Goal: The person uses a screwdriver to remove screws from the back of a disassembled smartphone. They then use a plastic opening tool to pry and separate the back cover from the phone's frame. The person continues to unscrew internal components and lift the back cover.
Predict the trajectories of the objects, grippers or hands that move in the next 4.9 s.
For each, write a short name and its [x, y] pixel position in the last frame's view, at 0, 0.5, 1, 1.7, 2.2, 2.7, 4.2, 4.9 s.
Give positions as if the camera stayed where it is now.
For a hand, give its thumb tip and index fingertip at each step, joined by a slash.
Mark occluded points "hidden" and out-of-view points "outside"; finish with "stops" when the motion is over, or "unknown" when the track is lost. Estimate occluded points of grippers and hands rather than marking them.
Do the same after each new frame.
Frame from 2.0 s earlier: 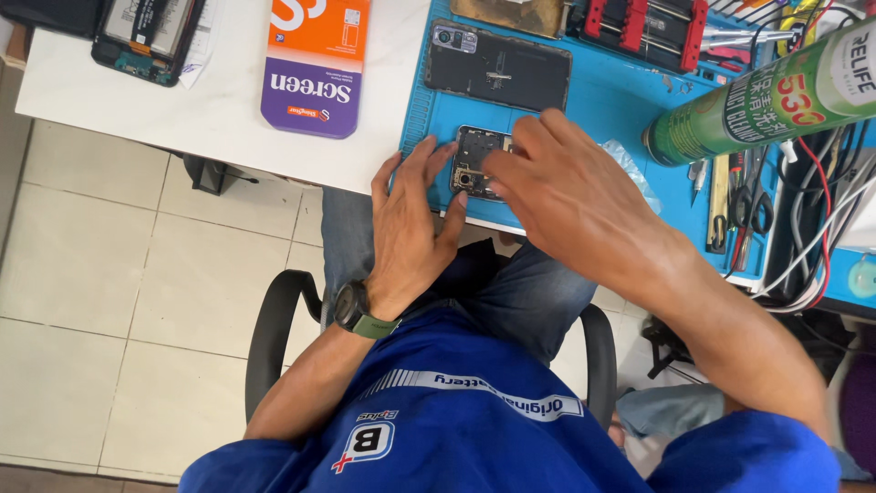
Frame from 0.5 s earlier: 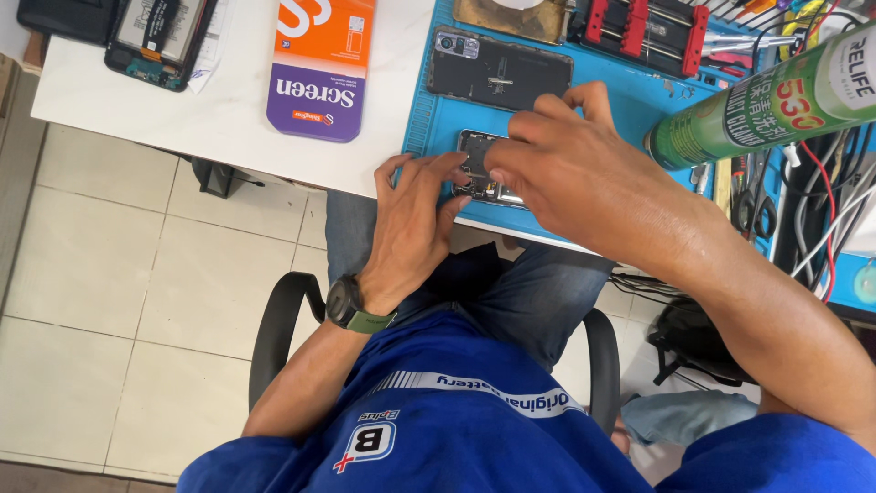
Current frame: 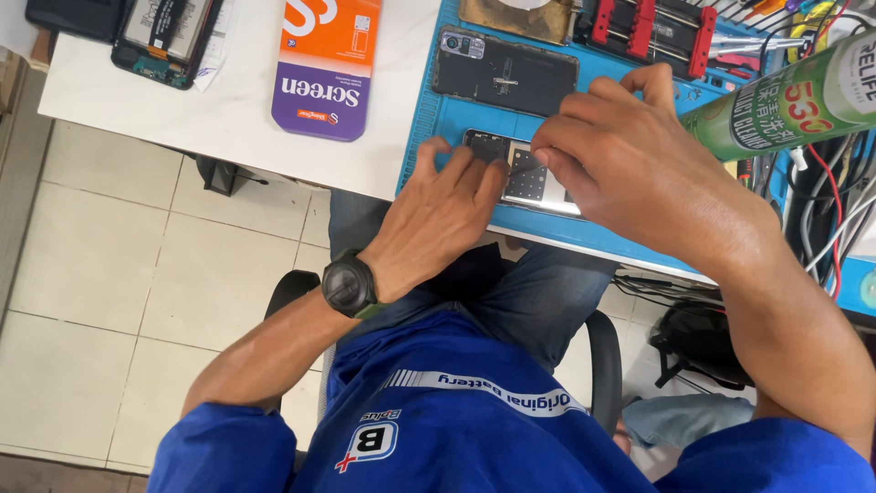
opened smartphone body: [527, 175] [537, 167] [500, 168] [500, 168] [489, 182] [492, 169] [528, 175] [517, 173]
silver screwdriver with red cap: hidden hidden hidden hidden hidden hidden [577, 162] [502, 140]
left hand: [478, 172]/[492, 176] [501, 166]/[497, 183] [431, 91]/[492, 42] [443, 126]/[470, 92] [447, 188]/[449, 183] [419, 196]/[456, 188] [466, 94]/[526, 54] [449, 150]/[481, 100]
right hand: [543, 149]/[550, 162] [554, 158]/[556, 166] [493, 163]/[507, 179] [466, 173]/[461, 176] [471, 171]/[472, 185] [476, 190]/[479, 158] [601, 156]/[587, 161] [518, 128]/[519, 132]

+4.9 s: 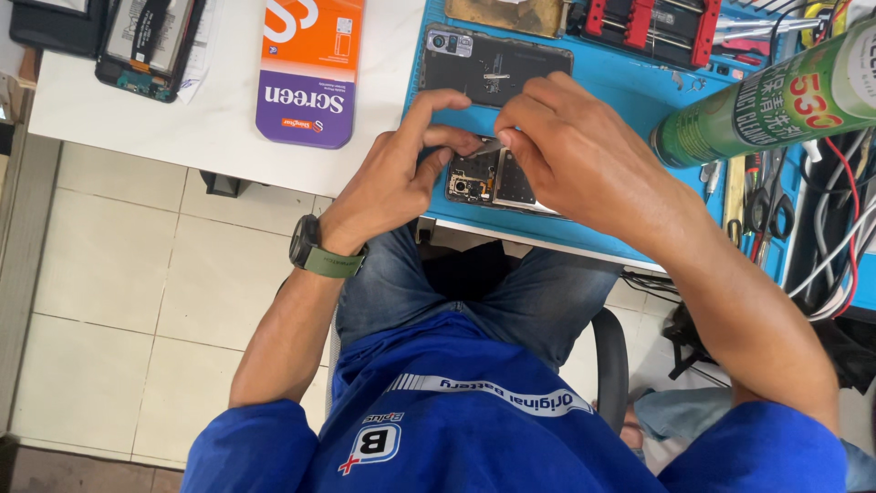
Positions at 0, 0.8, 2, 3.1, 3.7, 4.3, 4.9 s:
silver screwdriver with red cap: [490, 147] hidden hidden [611, 137] [614, 157] [505, 249] [501, 243]
left hand: [437, 156]/[467, 105] [437, 161]/[453, 109] [441, 158]/[443, 102] [482, 82]/[519, 29] [483, 205]/[468, 118] stops
right hand: [506, 134]/[507, 137] [460, 135]/[458, 118] [472, 123]/[499, 145] [628, 131]/[615, 130] [621, 169]/[624, 156] [499, 263]/[506, 251] [496, 255]/[499, 239]

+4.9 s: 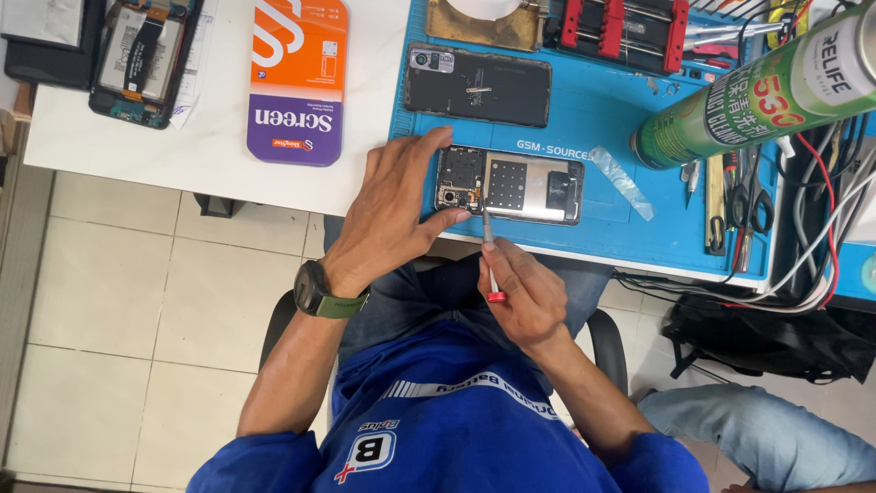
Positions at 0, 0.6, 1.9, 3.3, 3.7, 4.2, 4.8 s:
opened smartphone body: [508, 185] [509, 184] [494, 149] [485, 180] [479, 179] [483, 210] [465, 205]
silver screwdriver with red cap: [490, 249] [489, 248] [610, 185] stops
green Relife 530 spray can: [760, 100] [760, 100] [790, 87] [721, 42] stops
left hand: [470, 213]/[449, 136] [470, 214]/[449, 137] [437, 127]/[450, 83] [423, 132]/[486, 113] [413, 120]/[505, 111] [436, 134]/[529, 150] [419, 126]/[522, 145]
right hand: [485, 261]/[487, 245] [485, 259]/[487, 243] [686, 115]/[804, 74] [640, 100]/[714, 30] [675, 127]/[688, 134] [651, 130]/[687, 140] [694, 171]/[695, 167]

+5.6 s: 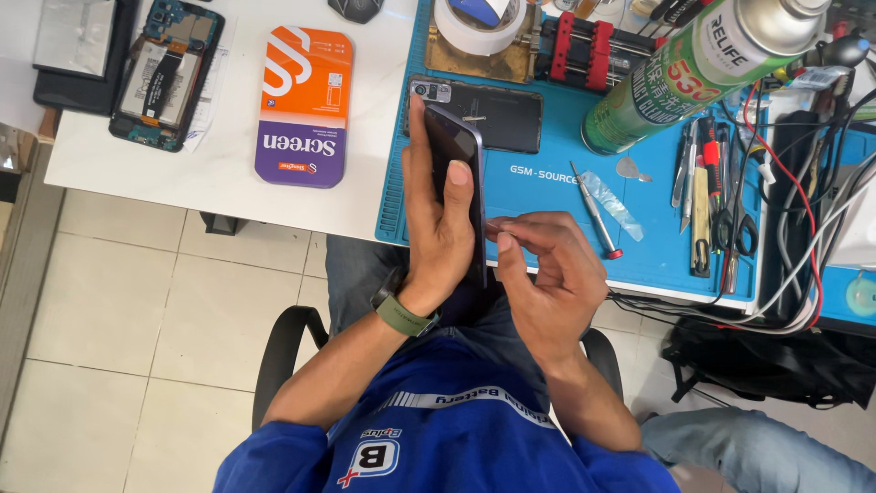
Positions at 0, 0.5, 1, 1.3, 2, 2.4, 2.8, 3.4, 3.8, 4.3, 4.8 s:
opened smartphone body: [458, 192] [475, 232] [481, 213] [483, 211] [460, 186] [436, 176] [437, 187] [434, 191] [434, 190] [433, 186] [426, 183]
small metal SIM ejector pin: [493, 230] [530, 226] [536, 217] [538, 214] [583, 172] [561, 191] [545, 205] stops
left hand: [457, 167]/[403, 91] [519, 227]/[409, 154] [514, 231]/[491, 147] [506, 221]/[497, 141] [496, 227]/[509, 109] [474, 219]/[496, 96] [468, 224]/[504, 114] [465, 230]/[506, 122] [464, 229]/[504, 122] [459, 229]/[505, 122] [459, 225]/[494, 120]
right hand: [504, 231]/[509, 223] [544, 225]/[542, 219] [547, 221]/[552, 211] [553, 212]/[550, 206] [602, 178]/[596, 187] [543, 195]/[549, 194] [529, 163]/[523, 159] [530, 170]/[527, 173] [525, 167]/[528, 167] [522, 167]/[520, 161] [525, 162]/[520, 153]

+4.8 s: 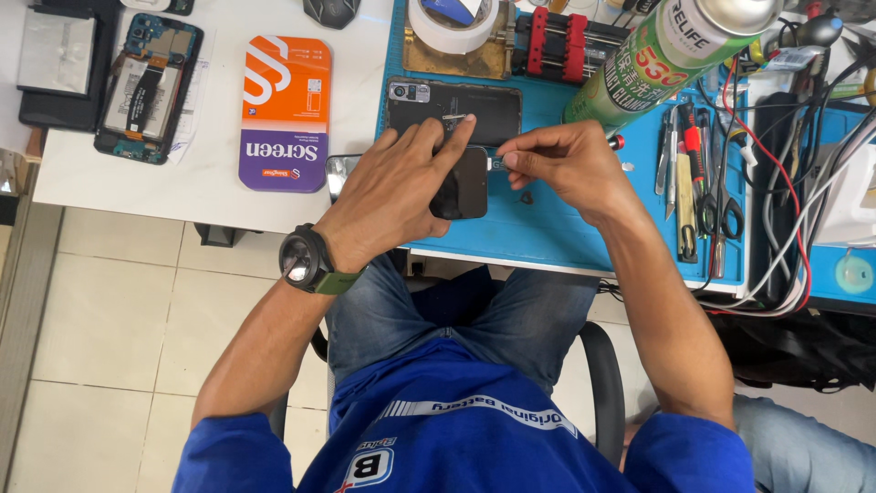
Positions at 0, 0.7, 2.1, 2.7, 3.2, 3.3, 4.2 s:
opened smartphone body: [408, 183] [368, 184] [452, 217] [450, 225] [448, 229] [445, 230] [416, 135]
SIM card tray: [497, 163] [470, 115] [458, 120] stops
left hand: [444, 224]/[470, 117] [409, 219]/[409, 103] [473, 256]/[519, 146] [470, 273]/[528, 174] [463, 279]/[532, 188] [460, 280]/[529, 192] [451, 115]/[350, 81]
right hand: [504, 158]/[499, 149] [488, 108]/[483, 109] [537, 222]/[528, 192] [533, 235]/[521, 206] [532, 244]/[525, 225] [533, 256]/[522, 230] [475, 223]/[479, 196]

